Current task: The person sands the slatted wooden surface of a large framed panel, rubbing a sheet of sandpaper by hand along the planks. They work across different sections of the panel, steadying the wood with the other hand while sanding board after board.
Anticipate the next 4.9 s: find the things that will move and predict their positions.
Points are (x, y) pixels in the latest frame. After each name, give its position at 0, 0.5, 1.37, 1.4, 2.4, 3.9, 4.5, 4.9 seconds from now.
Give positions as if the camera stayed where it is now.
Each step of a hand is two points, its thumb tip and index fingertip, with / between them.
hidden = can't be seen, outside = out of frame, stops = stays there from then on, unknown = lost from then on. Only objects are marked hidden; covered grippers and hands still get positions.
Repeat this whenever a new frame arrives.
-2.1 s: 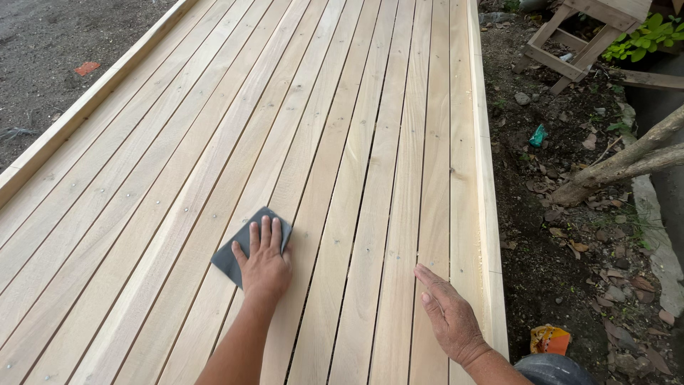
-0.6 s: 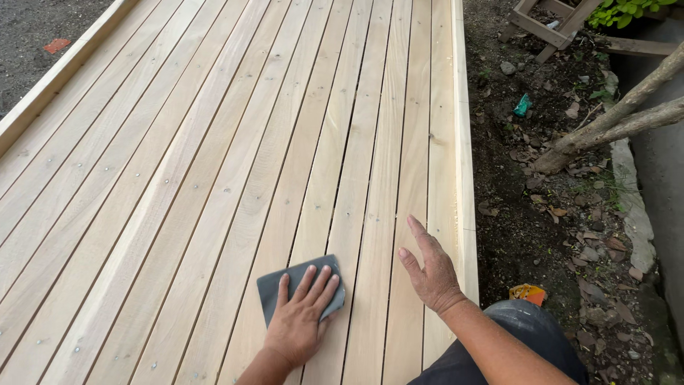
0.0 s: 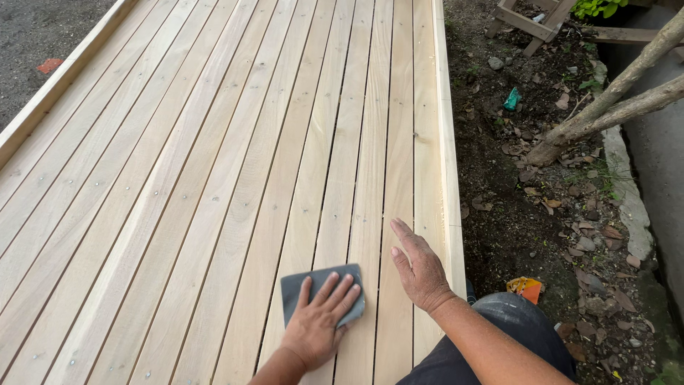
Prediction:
dark gray sandpaper sheet: (322, 296) (309, 320) (224, 282) (221, 277) (243, 337) (187, 305) (169, 286) (292, 296)
left hand: (350, 324)/(354, 286) (338, 347)/(340, 305) (263, 283)/(253, 253) (260, 273)/(248, 245) (284, 343)/(273, 308) (229, 293)/(209, 268) (211, 266)/(189, 237) (320, 308)/(317, 269)
right hand: (390, 243)/(392, 215) (376, 256)/(372, 227) (364, 268)/(357, 237) (364, 268)/(358, 238) (359, 275)/(351, 246) (370, 273)/(361, 245) (371, 270)/(361, 242) (361, 269)/(352, 242)

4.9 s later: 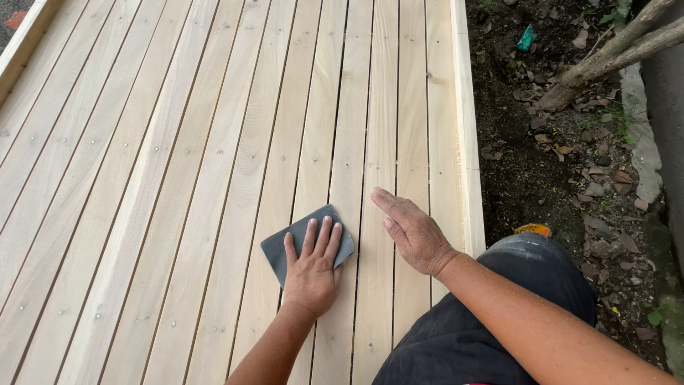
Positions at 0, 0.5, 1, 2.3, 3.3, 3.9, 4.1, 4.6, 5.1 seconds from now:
dark gray sandpaper sheet: (307, 245) (332, 232) (330, 197) (283, 242) (299, 229) (292, 232) (253, 227) (292, 256) (233, 246)
left hand: (336, 256)/(330, 218) (364, 251)/(359, 211) (368, 209)/(360, 175) (324, 253)/(313, 216) (297, 223)/(266, 200) (338, 236)/(304, 208) (290, 216)/(268, 189) (329, 263)/(323, 233) (272, 239)/(259, 209)
right hand: (379, 213)/(368, 187) (394, 204)/(385, 177) (399, 201)/(390, 174) (387, 209)/(377, 185) (382, 210)/(373, 185) (384, 208)/(375, 187) (386, 206)/(378, 186) (379, 219)/(366, 198) (374, 226)/(362, 204)

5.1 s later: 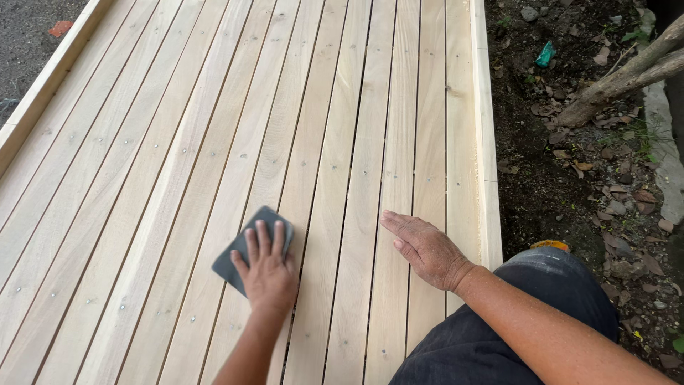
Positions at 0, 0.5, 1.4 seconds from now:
dark gray sandpaper sheet: (252, 251) (185, 238) (172, 247)
left hand: (289, 246)/(278, 215) (222, 218)/(202, 198) (208, 231)/(186, 208)
right hand: (393, 238)/(381, 215) (387, 242)/(375, 221) (308, 265)/(283, 222)

